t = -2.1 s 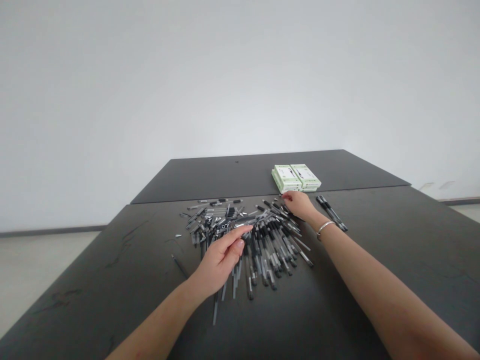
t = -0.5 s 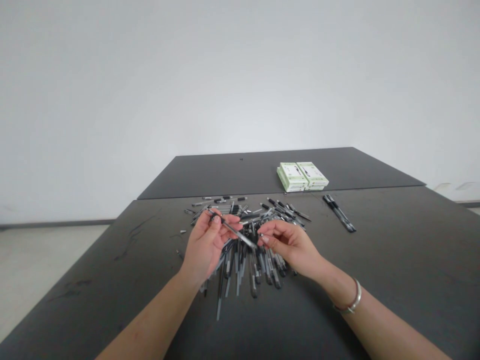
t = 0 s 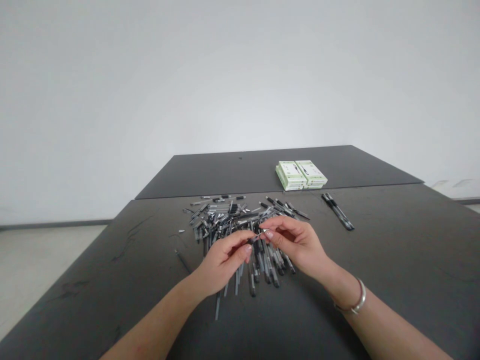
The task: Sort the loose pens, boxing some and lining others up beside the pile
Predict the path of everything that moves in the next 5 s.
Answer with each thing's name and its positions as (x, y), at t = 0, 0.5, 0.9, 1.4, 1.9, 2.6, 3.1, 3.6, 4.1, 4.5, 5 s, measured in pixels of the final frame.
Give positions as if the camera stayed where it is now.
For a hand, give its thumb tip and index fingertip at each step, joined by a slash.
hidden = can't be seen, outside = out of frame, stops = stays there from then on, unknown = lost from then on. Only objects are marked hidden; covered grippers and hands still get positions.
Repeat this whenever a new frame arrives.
small silver pen tip: (264, 231) (264, 236) (262, 238) (264, 238) (261, 241) (261, 243) (259, 244) hidden hidden hidden hidden
right hand: (266, 234)/(261, 229) (265, 239)/(258, 236) (267, 240)/(259, 239) (267, 238)/(260, 238) (264, 242)/(257, 240) (261, 249)/(260, 245) (260, 244)/(266, 252) (260, 248)/(269, 258) (259, 245)/(260, 251) (257, 241)/(266, 256) (261, 238)/(268, 251)

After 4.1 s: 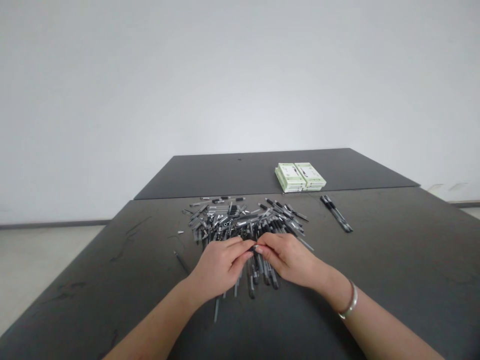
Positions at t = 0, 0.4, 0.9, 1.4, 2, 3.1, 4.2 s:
clear pen with black grip: (251, 248) (252, 247) (251, 242) (251, 242) (249, 239) stops
clear and black pen cap: hidden hidden hidden hidden (303, 209) (275, 223) (267, 231)
left hand: (249, 252)/(257, 246) (249, 251)/(255, 242) (248, 247)/(251, 240) (247, 247)/(249, 243) (244, 244)/(247, 237) (241, 242)/(248, 233) (244, 244)/(251, 235)
right hand: (258, 248)/(259, 253) (256, 243)/(265, 259) (261, 240)/(267, 253) (258, 240)/(266, 254) (303, 208)/(299, 207) (278, 224)/(271, 216) (272, 229)/(267, 227)

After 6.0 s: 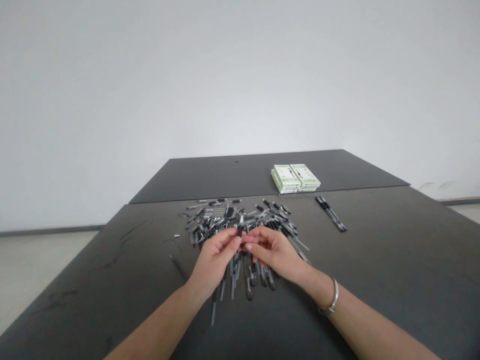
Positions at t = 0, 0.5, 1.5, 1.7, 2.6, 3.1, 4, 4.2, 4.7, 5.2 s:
clear pen with black grip: (241, 236) (254, 222) (324, 210) (323, 211) (325, 214) stops
clear and black pen cap: (241, 218) (247, 200) (315, 200) stops
clear pen with black grip: hidden hidden hidden hidden (286, 219) (263, 210) (244, 242) stops
left hand: (242, 237)/(248, 235) (242, 236)/(243, 226) (240, 246)/(243, 242) (240, 246)/(242, 244) (239, 246)/(241, 245) (241, 236)/(241, 223) (227, 225)/(233, 232) stops
right hand: (244, 246)/(246, 243) (257, 236)/(257, 243) (330, 219)/(331, 219) (331, 218)/(332, 219) (289, 219)/(288, 221) (279, 221)/(277, 226) (288, 218)/(283, 216) (287, 217)/(283, 214) (287, 217)/(286, 220) (290, 221)/(290, 224)

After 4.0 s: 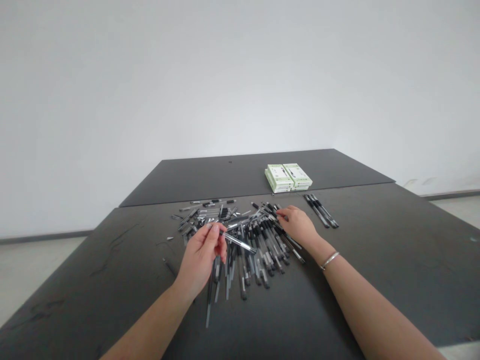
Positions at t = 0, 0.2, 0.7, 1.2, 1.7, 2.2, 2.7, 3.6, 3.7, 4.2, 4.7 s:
clear pen with black grip: (237, 242) (237, 242) (237, 242) (237, 241) (229, 232) (235, 245) (238, 248) (239, 247) stops
thin black ink refill: hidden hidden (277, 217) (275, 218) (279, 204) (261, 224) (267, 219) (269, 218) (269, 218) (268, 219) (257, 229)
left hand: (220, 226)/(226, 232) (220, 226)/(226, 232) (220, 226)/(226, 232) (221, 226)/(227, 232) (212, 220)/(218, 224) (239, 247)/(243, 256) (243, 251)/(252, 242) stops
right hand: (281, 216)/(277, 215) (280, 215)/(276, 213) (280, 216)/(279, 219) (283, 219)/(283, 222) (282, 216)/(282, 215) (259, 228)/(259, 219) (265, 219)/(269, 216) (266, 220)/(269, 217) (266, 220)/(269, 216) (264, 222)/(267, 219) (251, 237)/(251, 230)

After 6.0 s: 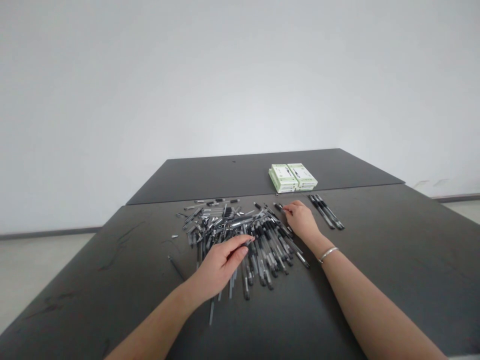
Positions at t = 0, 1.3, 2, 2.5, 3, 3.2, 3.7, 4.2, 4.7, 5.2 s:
small silver pen tip: hidden (283, 216) (259, 227) (255, 234) (253, 239) stops
right hand: (287, 210)/(282, 210) (287, 217)/(285, 220) (259, 225)/(257, 225) (255, 237)/(254, 233) (254, 241)/(252, 238) (253, 241)/(251, 240) (252, 244)/(254, 246) (253, 241)/(256, 248) (254, 244)/(252, 245) (252, 242)/(248, 239)

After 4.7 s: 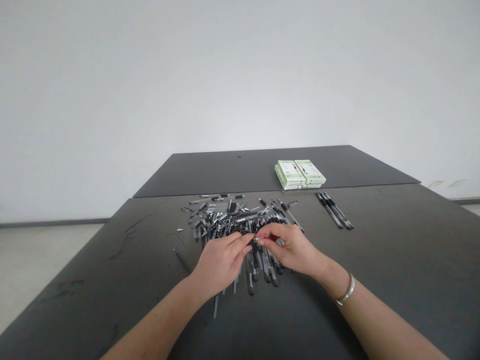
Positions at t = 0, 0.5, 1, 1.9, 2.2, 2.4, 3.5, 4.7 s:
clear and black pen cap: hidden hidden hidden hidden hidden hidden (294, 208) (267, 230)
right hand: (261, 240)/(258, 241) (260, 238)/(255, 235) (260, 238)/(256, 239) (259, 242)/(259, 248) (257, 240)/(262, 253) (256, 239)/(261, 252) (293, 209)/(292, 209) (266, 234)/(257, 230)

